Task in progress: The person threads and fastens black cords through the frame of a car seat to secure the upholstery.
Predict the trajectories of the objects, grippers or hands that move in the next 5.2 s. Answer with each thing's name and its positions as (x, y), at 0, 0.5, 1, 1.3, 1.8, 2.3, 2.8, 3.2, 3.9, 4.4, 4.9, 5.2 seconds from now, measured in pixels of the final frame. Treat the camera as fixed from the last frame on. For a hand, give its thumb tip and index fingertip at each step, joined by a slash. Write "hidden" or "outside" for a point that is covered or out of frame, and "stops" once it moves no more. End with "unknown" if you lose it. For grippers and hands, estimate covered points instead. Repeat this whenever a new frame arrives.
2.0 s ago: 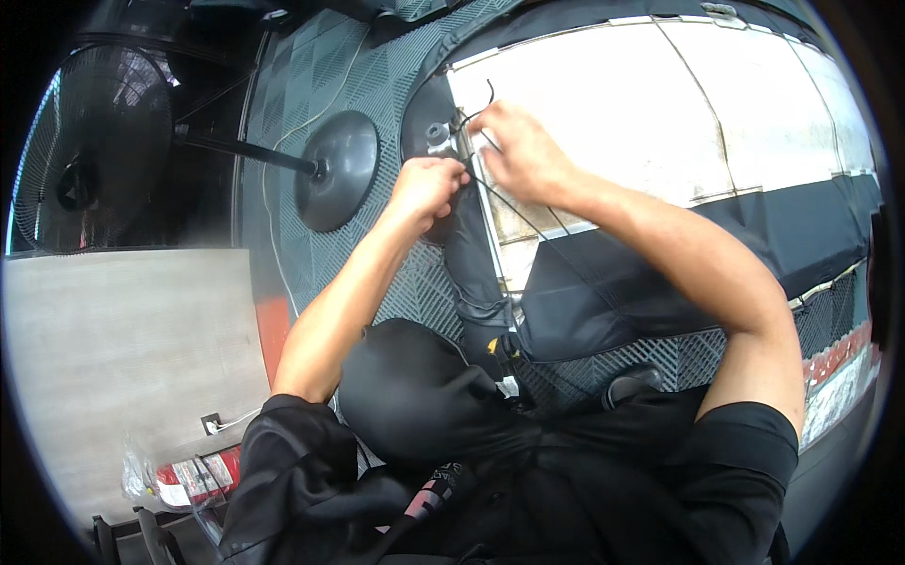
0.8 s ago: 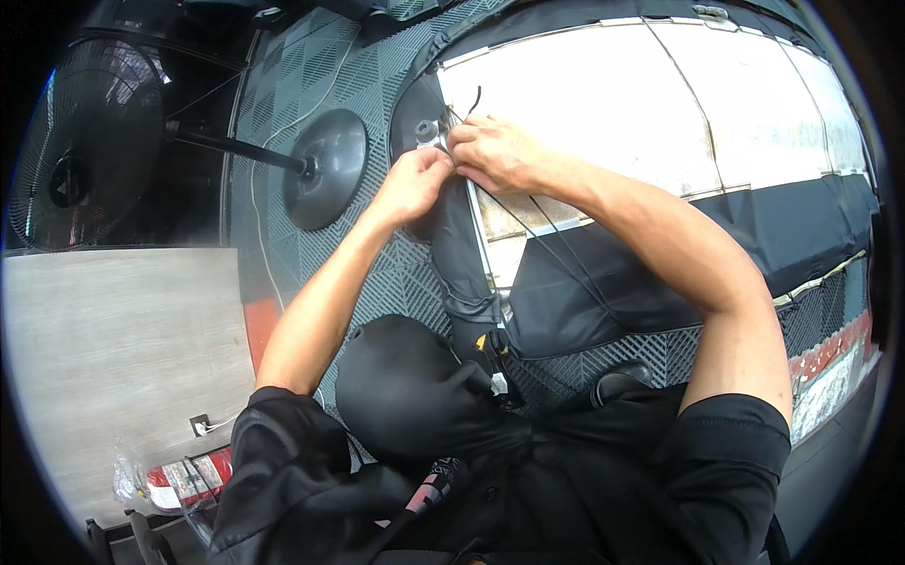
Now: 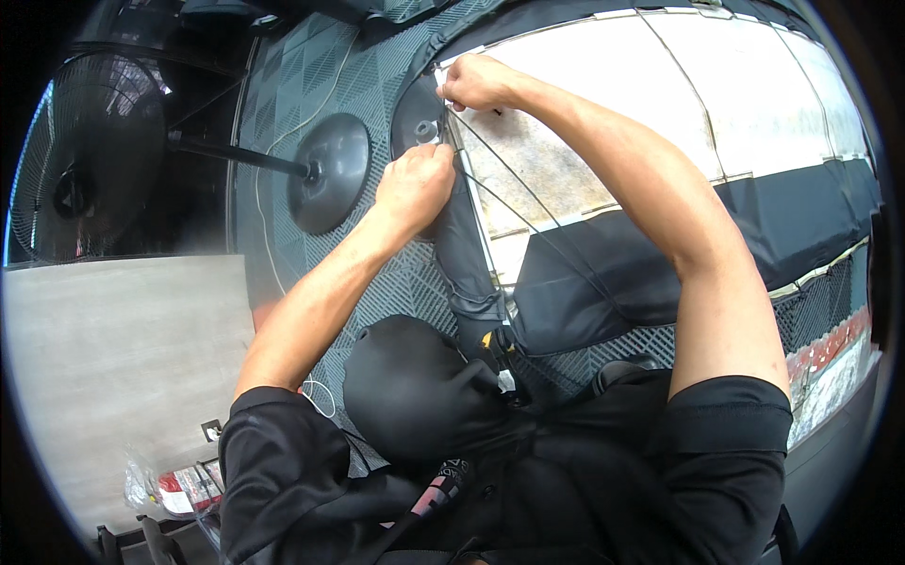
black cord: (474, 178) (511, 205) (491, 186) (468, 173) (471, 171) (480, 172) (475, 131) (472, 168) (520, 205) (518, 206) (503, 190) (494, 184)
left hand: (449, 162)/(449, 149) (454, 153)/(457, 163) (452, 164)/(464, 167) (452, 164)/(461, 161) (452, 174)/(442, 178) (454, 157)/(466, 162) (452, 162)/(466, 162) (449, 156)/(462, 163) (439, 160)/(447, 172) (448, 169)/(446, 159) (449, 159)/(459, 160) (454, 167)/(459, 170)
right hand: (442, 92)/(462, 100) (467, 175)/(469, 158) (472, 168)/(477, 176) (443, 98)/(475, 126) (483, 118)/(522, 133) (400, 253)/(425, 249) (376, 191)/(402, 203) (441, 69)/(452, 74) (456, 165)/(456, 157) (467, 165)/(471, 161) (467, 164)/(468, 157) (472, 165)/(483, 158)

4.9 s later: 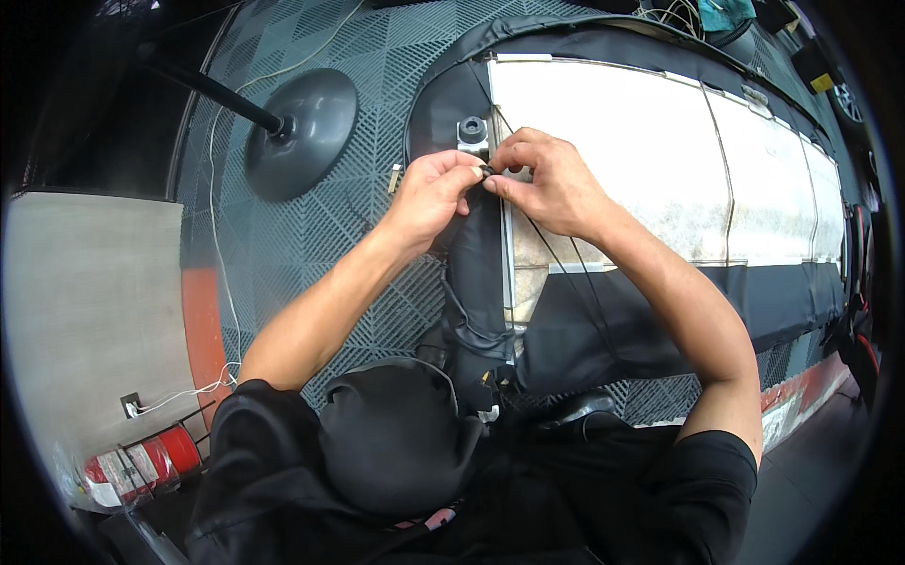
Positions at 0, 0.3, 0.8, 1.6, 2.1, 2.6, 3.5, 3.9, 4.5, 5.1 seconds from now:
black cord: (529, 219) (519, 209) (502, 173) (502, 190) (496, 184) (494, 194) (501, 176) (505, 186) (540, 224) (540, 224)
left hand: (477, 168)/(486, 171) (480, 178)/(481, 182) (473, 164)/(469, 184) (485, 202)/(458, 214) (457, 230)/(444, 226) (475, 188)/(491, 170) (465, 163)/(458, 158) (523, 158)/(519, 144) (459, 215)/(457, 197) (517, 234)/(525, 220)
right hand: (498, 180)/(499, 172) (504, 183)/(515, 178) (509, 154)/(499, 161) (509, 159)/(521, 182) (525, 172)/(528, 162) (516, 220)/(506, 205) (473, 223)/(466, 201) (487, 242)/(464, 215) (552, 221)/(557, 199) (718, 317)/(726, 298)

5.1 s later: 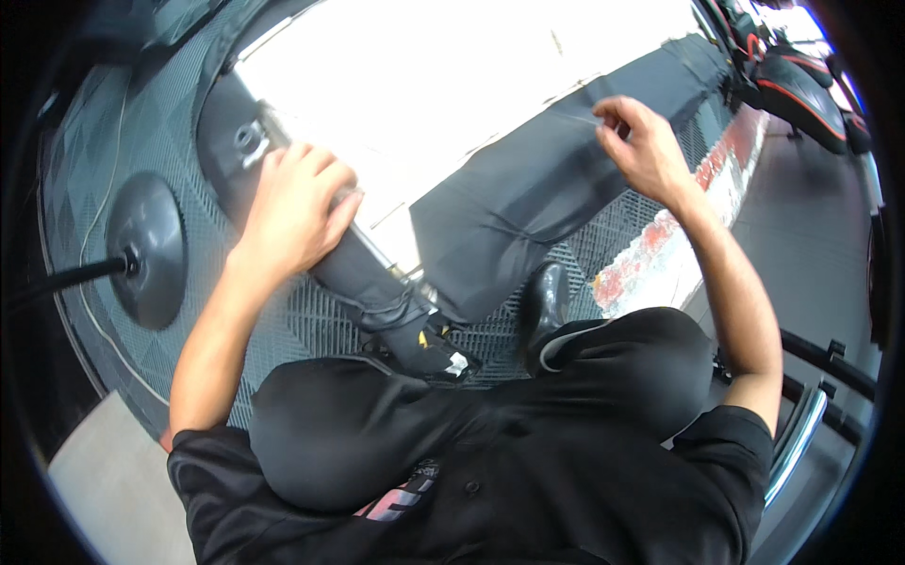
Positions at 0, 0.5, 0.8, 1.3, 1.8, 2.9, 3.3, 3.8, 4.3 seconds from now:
black cord: hidden hidden hidden (681, 238) (681, 238) (681, 238) (681, 238) (681, 238) (600, 172)
left hand: (346, 196)/(343, 178) (403, 201)/(426, 173) (445, 219)/(460, 197) (379, 79)/outside unknown
right hand: (603, 132)/(599, 111) (605, 187)/(600, 174) (580, 183)/(575, 170) (601, 203)/(609, 174) (682, 120)/(690, 108) (626, 64)/(630, 44) (753, 140)/(753, 132) (682, 196)/(679, 199) (639, 135)/(639, 138)

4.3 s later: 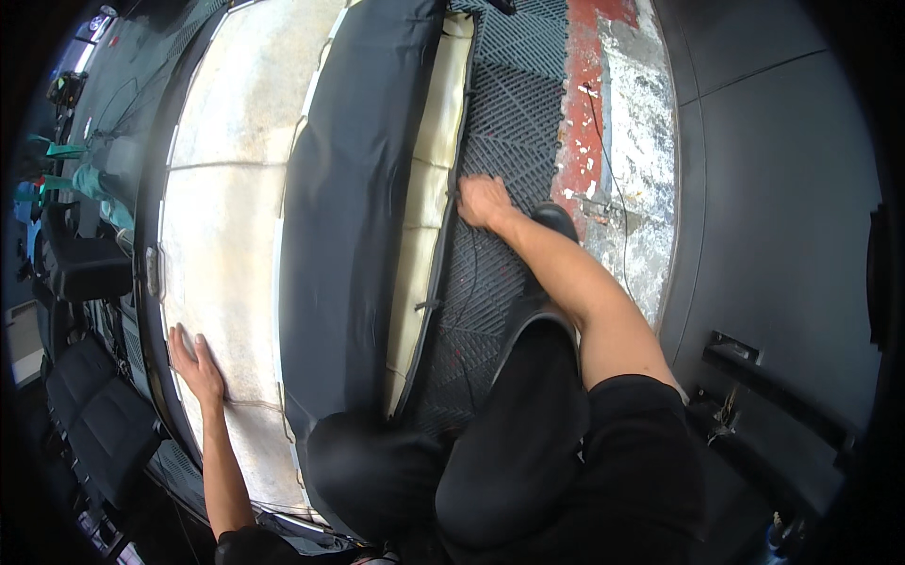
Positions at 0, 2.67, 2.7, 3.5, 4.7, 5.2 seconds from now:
black cord: (474, 247) (715, 165) (709, 161) hidden (505, 3) (527, 8)
car bench seat with black cover: (269, 275) (269, 275) (269, 275) (269, 275) (295, 203) (290, 110)
left hand: (196, 338)/(178, 326) outside outside outside (160, 152)/(153, 157) outside
right hand: (460, 198)/(469, 191) (788, 62)/(786, 58) (761, 61)/(761, 58) outside outside outside

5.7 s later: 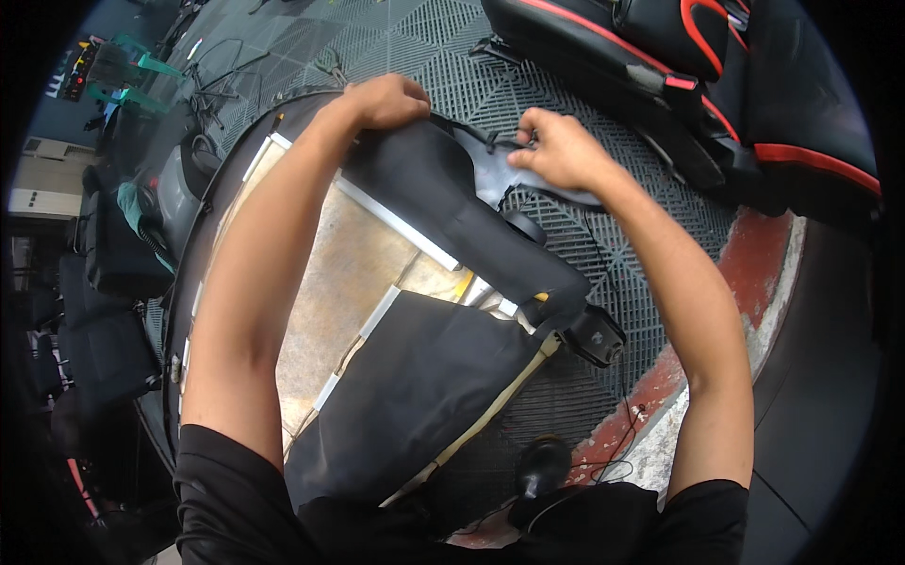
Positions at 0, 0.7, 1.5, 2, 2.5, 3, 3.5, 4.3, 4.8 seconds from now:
black cord: (626, 410) (634, 430) (597, 480) (605, 483) (607, 420) (555, 400) (547, 392) (569, 408) (570, 421)
car bench seat with black cover: (361, 339) (347, 360) (274, 418) (295, 425) stops
left hand: (421, 111)/(418, 100) (429, 106)/(439, 94) (519, 215)/(519, 188) (527, 231)/(537, 203) (566, 352)/(562, 335) (578, 316)/(566, 306) (576, 330)/(565, 315) (578, 373)/(585, 355) (580, 370)/(577, 359)
right hand: (513, 163)/(529, 142) (564, 222)/(579, 219) (549, 380)/(575, 389) (598, 378)/(605, 394) (698, 370)/(680, 362) (578, 339)/(574, 331) (591, 318)/(590, 305) (607, 363)/(598, 355) (586, 376)/(583, 377)

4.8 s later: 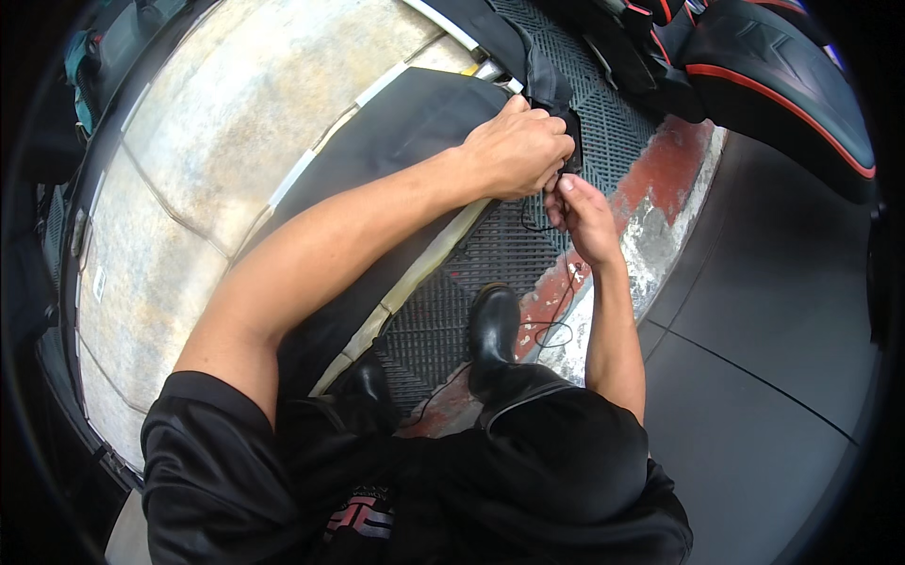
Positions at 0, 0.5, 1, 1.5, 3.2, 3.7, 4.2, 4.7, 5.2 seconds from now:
black cord: (544, 229) (565, 259) (615, 174) (688, 282) hidden hidden (255, 246) (262, 224) hidden
left hand: (560, 166)/(554, 160) (557, 168)/(549, 159) (576, 182)/(561, 160) (560, 179)/(523, 136) unknown
right hand: (557, 184)/(550, 190) (551, 187)/(561, 189) (665, 182)/(651, 179) (803, 421)/(778, 410) unknown

